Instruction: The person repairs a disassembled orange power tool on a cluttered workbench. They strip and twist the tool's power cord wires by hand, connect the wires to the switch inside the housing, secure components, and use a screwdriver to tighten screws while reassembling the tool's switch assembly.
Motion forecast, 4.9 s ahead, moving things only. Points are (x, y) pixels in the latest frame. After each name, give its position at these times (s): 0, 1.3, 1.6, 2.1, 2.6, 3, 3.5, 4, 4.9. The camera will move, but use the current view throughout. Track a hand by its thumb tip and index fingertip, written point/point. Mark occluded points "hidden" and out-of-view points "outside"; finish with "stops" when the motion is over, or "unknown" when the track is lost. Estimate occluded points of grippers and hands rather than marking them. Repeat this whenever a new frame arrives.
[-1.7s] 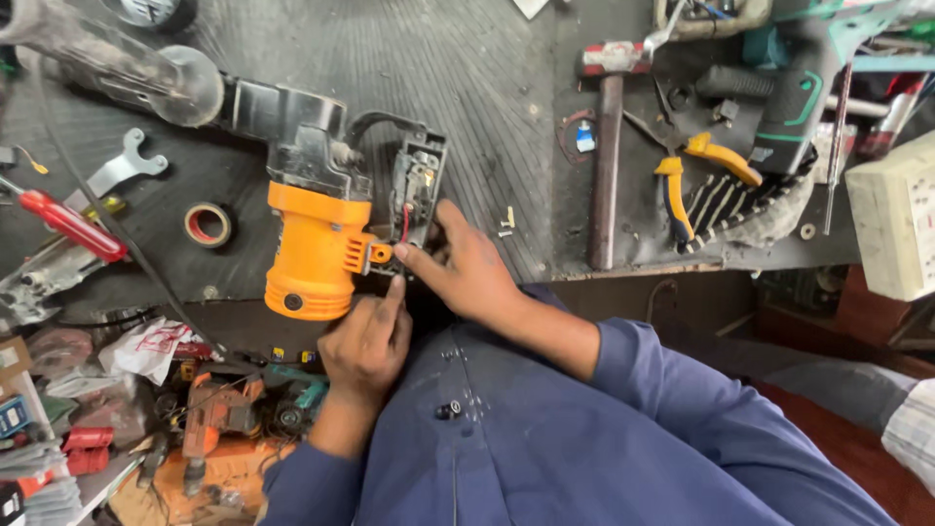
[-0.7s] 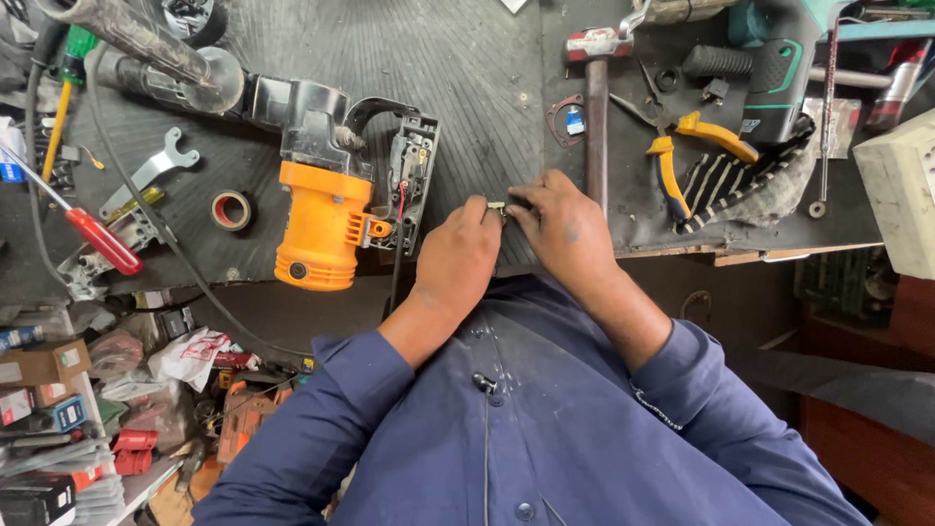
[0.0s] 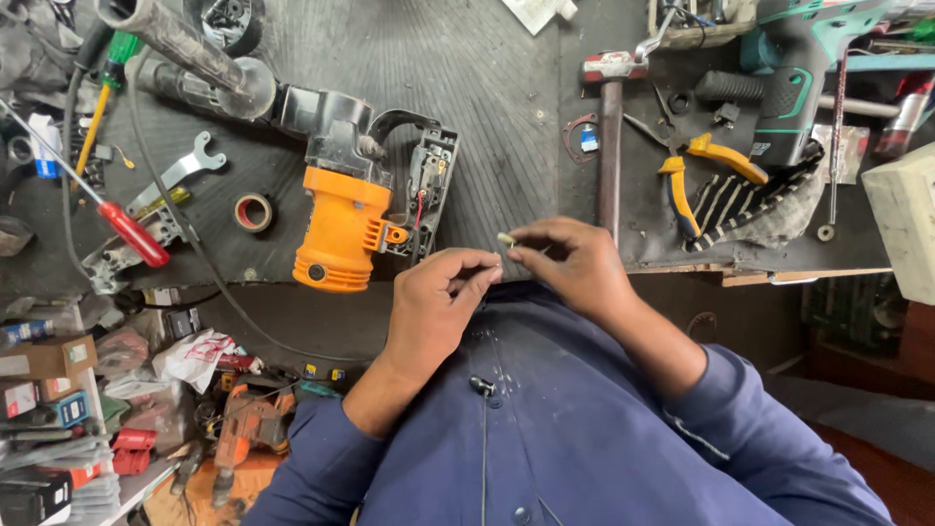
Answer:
small metal cord clamp with screws: (505, 240) (486, 300) (440, 331) (416, 340) (393, 310) (401, 308) (428, 248) (433, 246) (498, 182)
left hand: (492, 272)/(491, 258) (461, 298)/(475, 289) (449, 346)/(447, 313) (387, 356)/(389, 334) (357, 321)/(351, 304) (368, 316)/(368, 298) (179, 221)/(169, 201) (85, 259)/(79, 245) (37, 27)/(11, 26)
right hand: (516, 253)/(515, 232) (504, 314)/(490, 309) (455, 340)/(447, 335) (431, 355)/(431, 350) (411, 330)/(412, 307) (407, 324)/(411, 302) (432, 259)/(432, 250) (440, 259)/(437, 246) (489, 206)/(497, 181)

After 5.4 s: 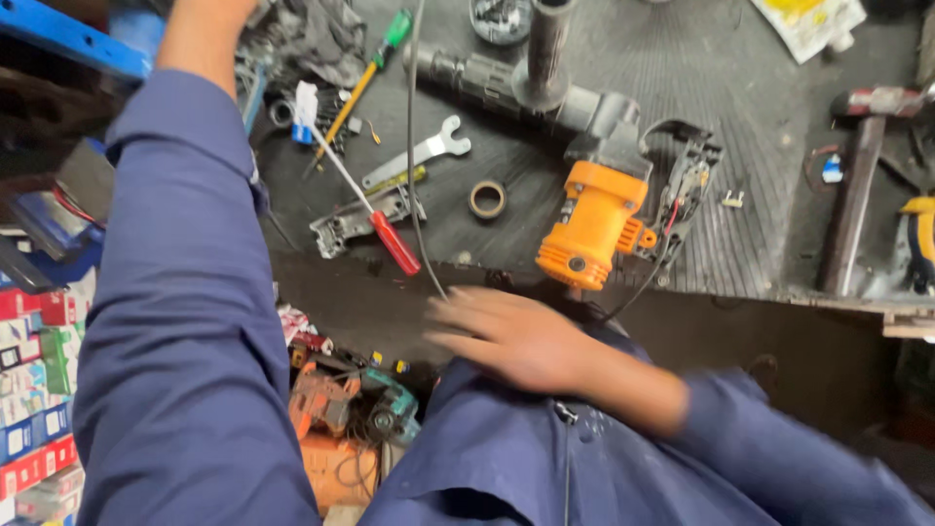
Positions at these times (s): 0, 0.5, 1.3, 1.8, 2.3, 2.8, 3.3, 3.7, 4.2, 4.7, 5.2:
red-handled screwdriver: (374, 216) (377, 196) (815, 208) (808, 206) stops
black power cord: hidden hidden (320, 311) (435, 485) (561, 437) (594, 371) (605, 296) (615, 307) (627, 293) (636, 278) (645, 270)
right hand: (476, 353)/(443, 321) (397, 266)/(381, 236) (749, 272)/(763, 244) (581, 500)/(568, 478) (730, 427)/(701, 404) (665, 319)/(639, 303) (677, 296)/(677, 271) (648, 286)/(653, 265) (678, 271)/(665, 248) (681, 266)/(670, 243) (673, 287)/(651, 261)

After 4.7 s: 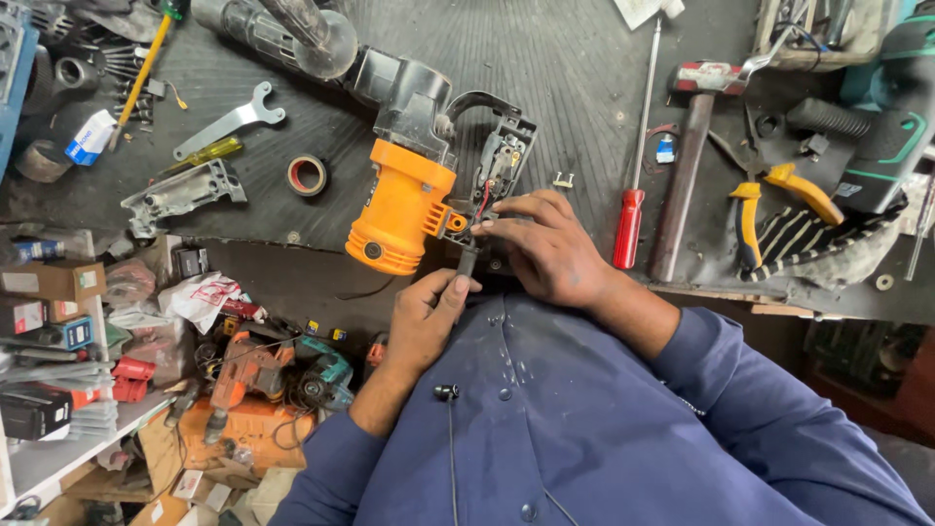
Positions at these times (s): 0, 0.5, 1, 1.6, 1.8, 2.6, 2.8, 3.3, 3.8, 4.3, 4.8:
small metal cord clamp with screws: (564, 181) (564, 181) (564, 181) (564, 181) (564, 181) (564, 181) (561, 182) (528, 224) (494, 283) (474, 237) (474, 241)
black power cord: (467, 260) (469, 252) (469, 256) (475, 258) (469, 261) (455, 281) stops
left hand: (465, 277)/(472, 289) (469, 257)/(476, 284) (472, 271)/(466, 277) (460, 262)/(475, 224) (458, 249)/(480, 219) (465, 244)/(480, 226) (458, 242)/(474, 213) (478, 257)/(491, 223) (487, 286)/(479, 270) (457, 246)/(465, 227) (460, 248)/(462, 233)
right hand: (509, 248)/(483, 225) (505, 269)/(472, 243) (513, 246)/(473, 234) (485, 267)/(486, 241) (481, 276)/(484, 243) (579, 198)/(589, 171) (565, 192)/(570, 172) (533, 239)/(542, 226) (509, 301)/(522, 267) (487, 252)/(494, 232) (486, 261)/(485, 244)

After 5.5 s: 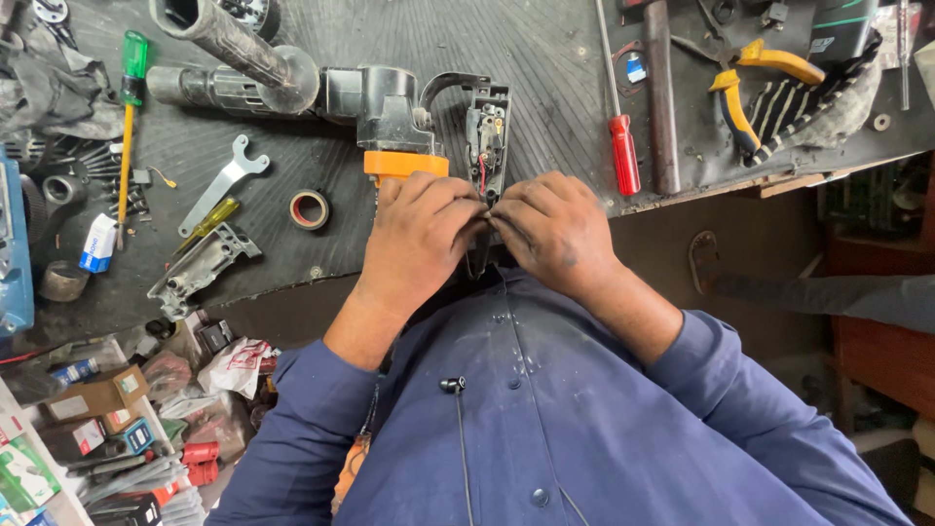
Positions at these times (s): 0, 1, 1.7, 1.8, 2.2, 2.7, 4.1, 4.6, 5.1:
left hand: (479, 227)/(476, 209) (478, 222)/(476, 210) (479, 224)/(477, 207) (480, 222)/(476, 208) (477, 221)/(476, 208) (480, 227)/(476, 209) (476, 219)/(475, 211) (475, 220)/(472, 208) (464, 206)/(477, 177)
right hand: (497, 226)/(499, 211) (506, 228)/(498, 206) (496, 223)/(503, 211) (496, 223)/(503, 210) (503, 232)/(496, 211) (497, 226)/(502, 209) (503, 229)/(504, 204) (491, 222)/(505, 214) (595, 176)/(630, 132)

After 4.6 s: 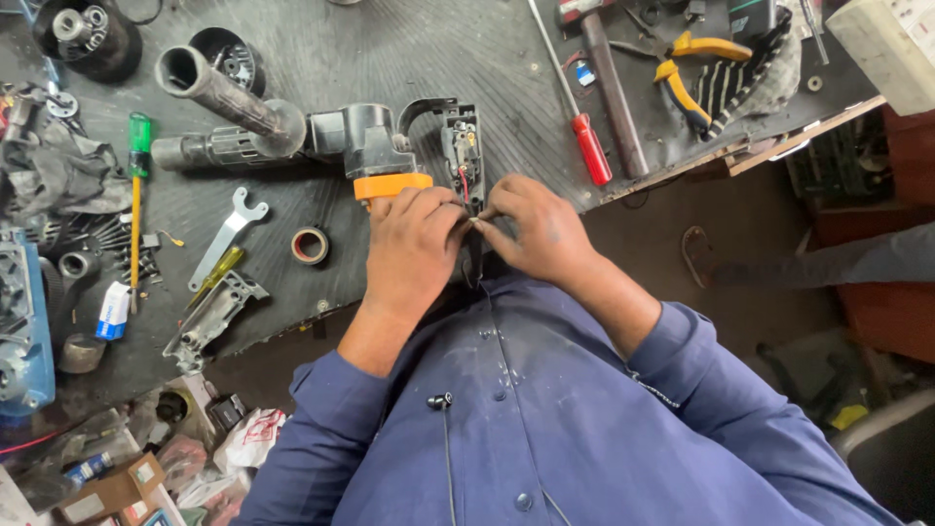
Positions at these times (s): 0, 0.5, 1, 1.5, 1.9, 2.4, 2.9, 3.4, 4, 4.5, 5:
red-handled screwdriver: (580, 117) (579, 117) (651, 70) (418, 254) (412, 236) (461, 247) (399, 245) (442, 236) (450, 201) (441, 248) (418, 237)
left hand: (464, 228)/(459, 217) (451, 215)/(459, 186) (578, 142)/(611, 38) (459, 230)/(364, 207) (454, 227)/(368, 207) (471, 236)/(439, 210) (425, 215)/(406, 183) (425, 217)/(431, 182) (394, 181)/(446, 174) (389, 185)/(434, 217) (387, 250)/(397, 198)
right hand: (480, 229)/(491, 218) (568, 174)/(590, 129) (628, 100)/(658, 46) (480, 221)/(469, 200) (478, 225)/(470, 209) (478, 225)/(470, 208) (480, 224)/(471, 208) (488, 223)/(478, 209) stops

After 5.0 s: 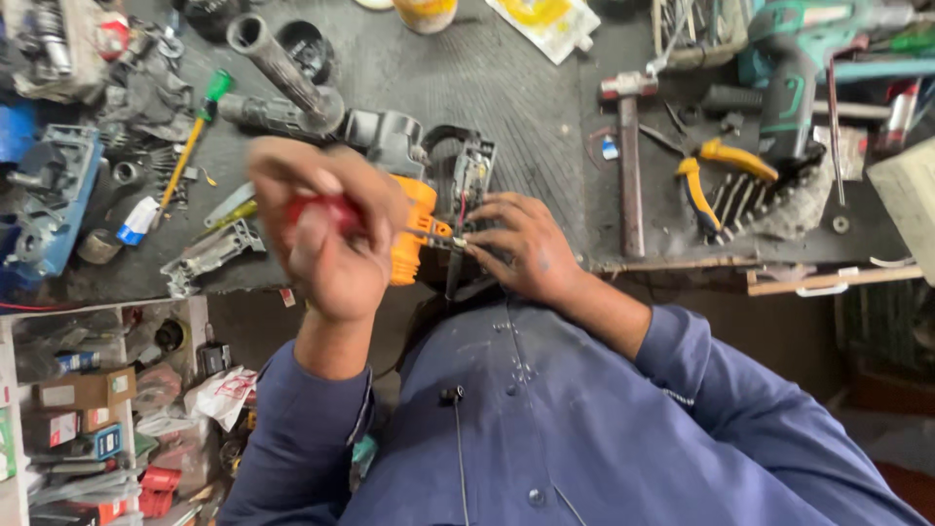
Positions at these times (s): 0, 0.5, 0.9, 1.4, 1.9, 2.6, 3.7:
red-handled screwdriver: (339, 218) (346, 241) (348, 245) (350, 253) (353, 257) (406, 229) hidden
left hand: (303, 216)/(348, 185) (302, 257)/(352, 228) (308, 261)/(351, 227) (310, 270)/(351, 232) (316, 272)/(341, 227) (395, 215)/(422, 185) (440, 223)/(487, 225)
right hand: (472, 254)/(472, 239) (467, 257)/(471, 240) (462, 253)/(469, 239) (462, 254)/(467, 240) (461, 254)/(469, 240) (453, 248)/(447, 234) (473, 238)/(467, 213)

